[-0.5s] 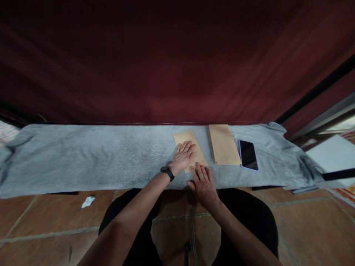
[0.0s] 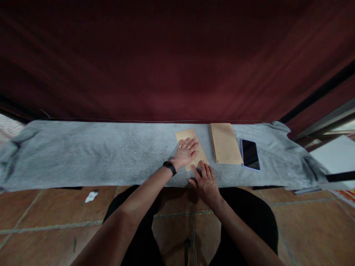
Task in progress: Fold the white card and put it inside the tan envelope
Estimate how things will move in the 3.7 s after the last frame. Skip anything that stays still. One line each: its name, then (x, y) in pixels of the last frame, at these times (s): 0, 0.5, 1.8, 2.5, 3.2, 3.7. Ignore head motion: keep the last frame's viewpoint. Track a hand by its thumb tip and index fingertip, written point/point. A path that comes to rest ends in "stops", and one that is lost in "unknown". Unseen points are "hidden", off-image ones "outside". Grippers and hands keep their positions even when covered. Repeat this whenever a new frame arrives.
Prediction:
tan envelope: (192, 149) (192, 149) (188, 142) (175, 150) stops
left hand: (196, 152)/(198, 144) (196, 154)/(198, 145) (191, 165)/(192, 160) (184, 172)/(186, 175) (186, 148)/(184, 141) (183, 161)/(183, 152)
right hand: (190, 179)/(192, 167) (191, 179)/(193, 167) (210, 160)/(206, 152) (189, 177)/(185, 168) stops

